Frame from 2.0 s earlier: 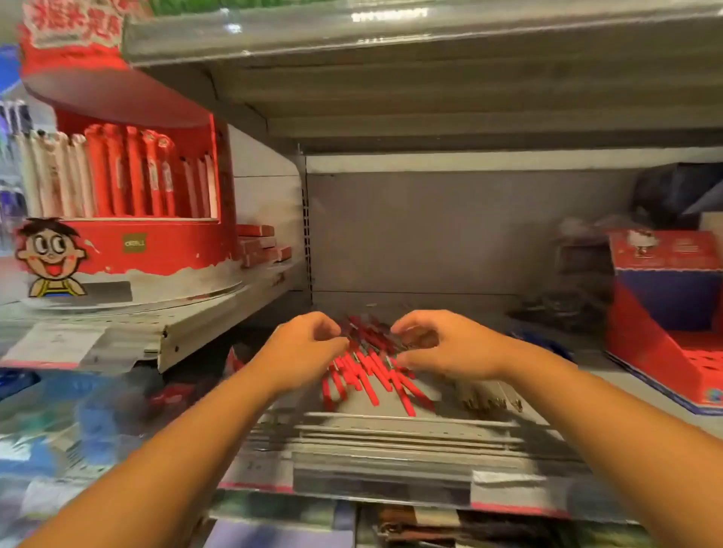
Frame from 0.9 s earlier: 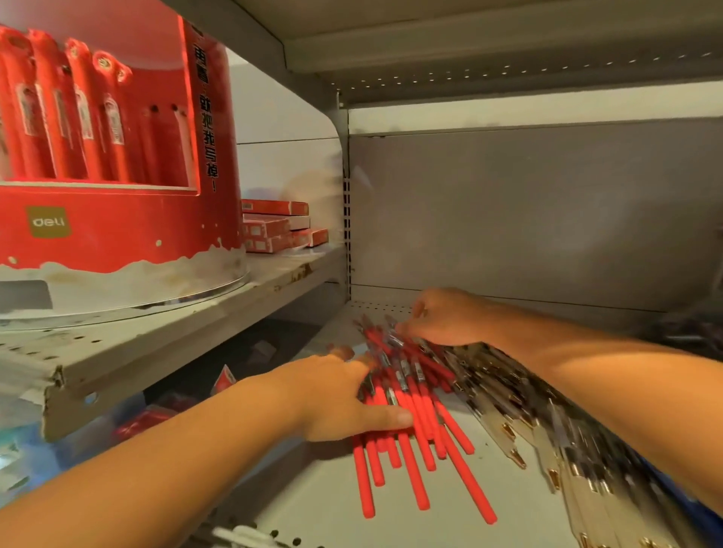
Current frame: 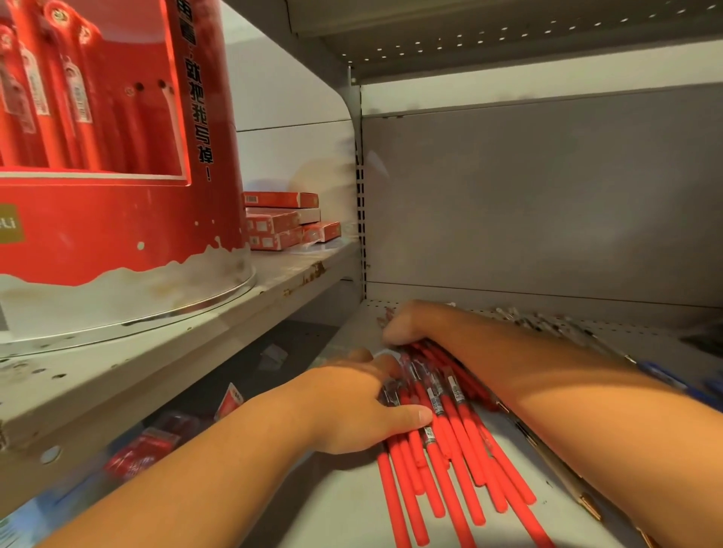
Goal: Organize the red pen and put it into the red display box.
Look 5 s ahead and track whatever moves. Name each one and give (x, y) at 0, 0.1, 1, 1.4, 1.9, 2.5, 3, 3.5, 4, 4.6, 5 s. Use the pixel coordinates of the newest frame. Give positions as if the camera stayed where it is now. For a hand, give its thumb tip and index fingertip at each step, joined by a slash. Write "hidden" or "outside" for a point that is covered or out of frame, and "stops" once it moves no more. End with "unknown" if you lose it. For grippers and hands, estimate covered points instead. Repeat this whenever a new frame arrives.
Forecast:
pile of red pens: (443, 443) (442, 443) (447, 448) (446, 478) (463, 476) (465, 466) (462, 468) (505, 497) (503, 499) (499, 495) (487, 487)
small bunch of red pens: (435, 356) (436, 356) (486, 280) (451, 367) (477, 465) (487, 474) (487, 474) hidden hidden hidden hidden
red pen: hidden hidden hidden hidden hidden hidden hidden (448, 357) (456, 349) (467, 365) hidden
left hand: (435, 407)/(419, 371) (434, 408)/(418, 372) (439, 407)/(420, 373) (418, 364)/(418, 346) (464, 477)/(433, 448) (432, 395)/(416, 405) (433, 380)/(421, 372) outside/(567, 454) outside/(556, 467) outside/(557, 456) (555, 547)/(530, 461)
right hand: (396, 342)/(397, 336) (400, 338)/(399, 328) (467, 244)/(467, 241) (439, 319)/(427, 309) (420, 365)/(415, 371) (471, 375)/(469, 372) outside/(486, 464) (428, 332)/(419, 335) (439, 328)/(409, 288) (411, 337)/(403, 338) (377, 352)/(371, 349)

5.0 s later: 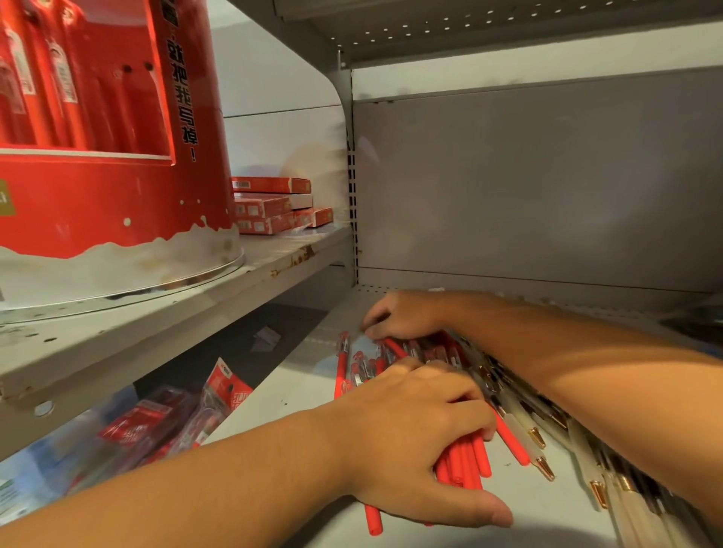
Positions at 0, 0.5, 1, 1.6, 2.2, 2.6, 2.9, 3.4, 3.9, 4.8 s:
pile of red pens: (458, 452) (451, 437) (440, 424) (415, 411) (421, 412) (415, 409) (413, 408) (433, 408) (436, 415) (415, 404)
left hand: (511, 500)/(497, 427) (501, 478)/(486, 417) (485, 464)/(482, 397) (408, 492)/(413, 367) (424, 519)/(429, 375) (403, 454)/(404, 375) (396, 447)/(400, 375) (441, 443)/(429, 354) (437, 391)/(417, 334) (427, 381)/(412, 334)
right hand: (363, 332)/(359, 329) (367, 334)/(380, 341) (375, 327)/(375, 338) (328, 324)/(329, 344) (347, 319)/(340, 333) (341, 299)/(340, 330) (324, 297)/(325, 338) (452, 332)/(451, 343) (459, 426)/(468, 424) (434, 311)/(448, 328)

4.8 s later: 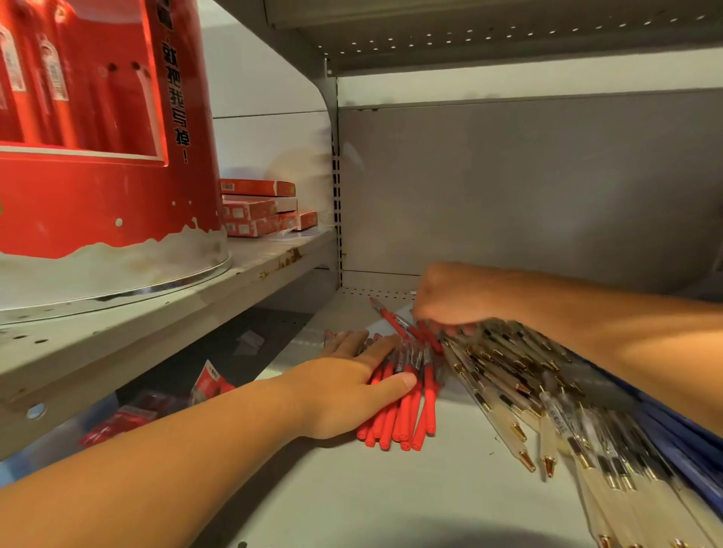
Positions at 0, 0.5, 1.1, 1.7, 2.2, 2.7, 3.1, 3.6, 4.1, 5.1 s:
pile of red pens: (402, 401) (407, 406) (407, 403) (396, 396) (383, 402) (383, 402) (389, 403) (386, 409) (403, 412) (394, 411)
pair of red pens: (407, 325) (392, 321) (392, 316) (438, 297) (415, 333) (414, 343) (416, 306) (418, 403) hidden hidden
left hand: (415, 379)/(398, 334) (424, 388)/(408, 337) (420, 369)/(409, 336) (380, 337)/(373, 336) (426, 334)/(408, 332) (376, 343)/(362, 360) (394, 336)/(365, 359) (398, 352)/(383, 350) (478, 383)/(431, 327) (443, 368)/(428, 338)
right hand: (420, 312)/(433, 328) (388, 326)/(393, 320) (392, 322)/(393, 310) (409, 276)/(409, 280) (408, 304)/(399, 299) (397, 303)/(389, 302) (406, 297)/(404, 308) (403, 376)/(404, 372) (446, 321)/(445, 320) (452, 365)/(443, 342)

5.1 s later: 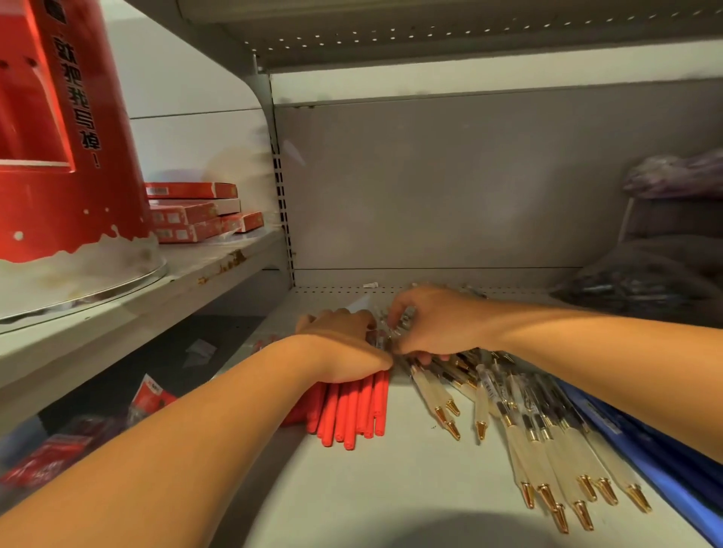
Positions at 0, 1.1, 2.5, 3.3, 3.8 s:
pile of red pens: (345, 401) (348, 398) (300, 362) stops
bunch of white gold-tipped pens: hidden (459, 314) (476, 271) (479, 329) (471, 337)
left hand: (390, 354)/(376, 328) (419, 340)/(394, 334) (508, 350)/(495, 288) (491, 376)/(464, 257) (498, 380)/(482, 262)
right hand: (398, 351)/(389, 330) (415, 309)/(428, 313) (421, 254)/(422, 259) (423, 282)/(415, 284) (425, 285)/(411, 294)

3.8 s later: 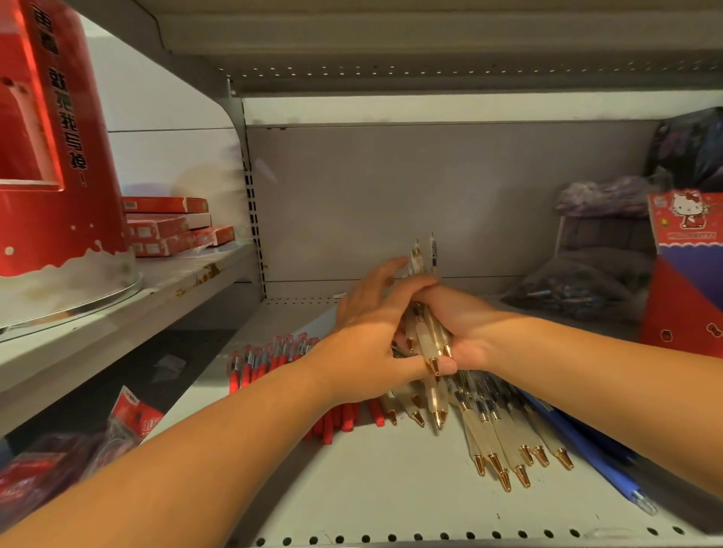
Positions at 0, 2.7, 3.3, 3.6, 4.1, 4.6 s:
bunch of white gold-tipped pens: (427, 325) (426, 315) (396, 373) (395, 374) (393, 375) (387, 381)
small bunch of white gold-tipped pens: hidden hidden hidden hidden (434, 342) (414, 341)
left hand: (455, 370)/(439, 271) (416, 276)/(420, 261) (381, 340)/(382, 340) (382, 337)/(374, 331) (363, 345)/(360, 334) (361, 348)/(363, 338)
right hand: (392, 292)/(380, 300) (382, 283)/(375, 288) (377, 353)/(375, 351) (406, 350)/(414, 356) (397, 316)/(419, 317) (348, 334)/(367, 336)

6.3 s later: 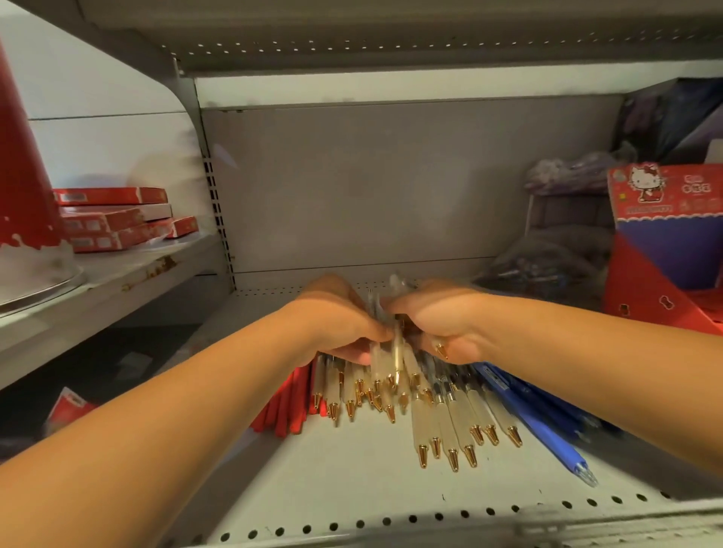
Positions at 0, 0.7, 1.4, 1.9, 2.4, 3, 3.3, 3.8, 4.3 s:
small bunch of white gold-tipped pens: (391, 345) (403, 371) (394, 376) (400, 379) (405, 374) stops
row of white gold-tipped pens: (458, 412) (451, 424) (447, 383) (474, 402) (472, 394) (462, 391) (461, 391) (456, 380) (453, 377)
left hand: (393, 338)/(376, 323) (435, 330)/(398, 297) (416, 332)/(404, 335) (434, 341)/(410, 332) (423, 313)/(392, 324) (419, 312)/(397, 321) (429, 303)/(408, 314) (414, 308)/(399, 318) (420, 312)/(415, 318)
right hand: (375, 306)/(379, 312) (398, 421)/(424, 344) (434, 403)/(447, 368) (421, 373)/(429, 342) (498, 451)/(441, 354) (500, 450)/(431, 368) (473, 447)/(431, 372) (459, 415)/(426, 362) (469, 421)/(423, 349)

